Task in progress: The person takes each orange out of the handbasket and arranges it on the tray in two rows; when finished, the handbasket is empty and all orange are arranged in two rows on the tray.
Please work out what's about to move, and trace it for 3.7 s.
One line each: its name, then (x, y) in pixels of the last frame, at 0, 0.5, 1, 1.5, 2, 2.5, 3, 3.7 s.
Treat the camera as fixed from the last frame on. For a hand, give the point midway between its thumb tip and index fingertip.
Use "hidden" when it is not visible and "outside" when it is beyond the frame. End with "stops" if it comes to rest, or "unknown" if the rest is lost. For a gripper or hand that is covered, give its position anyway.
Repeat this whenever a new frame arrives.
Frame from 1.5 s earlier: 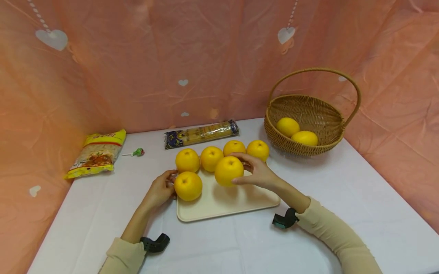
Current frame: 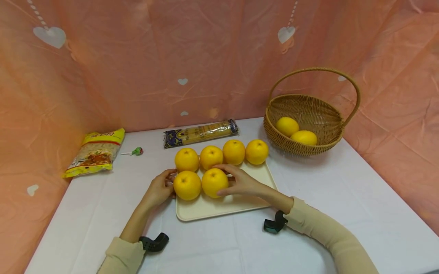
right hand: (213, 180) (214, 178) (215, 178) (234, 168) (262, 137) (276, 123) (285, 116) (291, 104)

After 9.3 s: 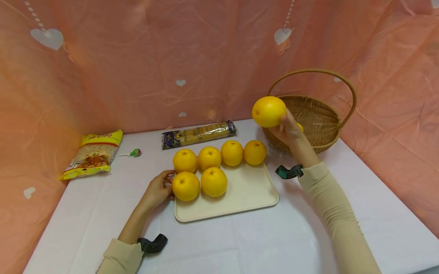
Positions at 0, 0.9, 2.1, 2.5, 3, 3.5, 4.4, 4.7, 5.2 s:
orange: (269, 111) (248, 146) (244, 166) (241, 173) stops
right hand: (273, 109) (246, 143) (240, 165) (237, 171) (235, 175) (234, 175) (236, 173) (240, 171) (256, 147)

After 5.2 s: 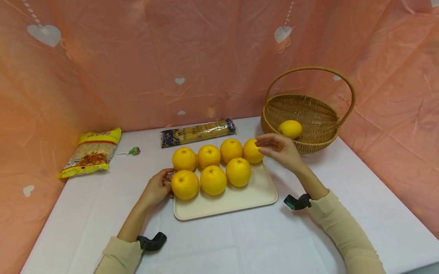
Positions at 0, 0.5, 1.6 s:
right hand: (256, 145) (274, 122) (287, 97)

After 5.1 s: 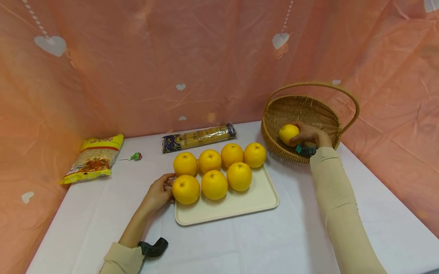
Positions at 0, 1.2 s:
orange: (289, 135) (294, 113)
right hand: (287, 133) (292, 110)

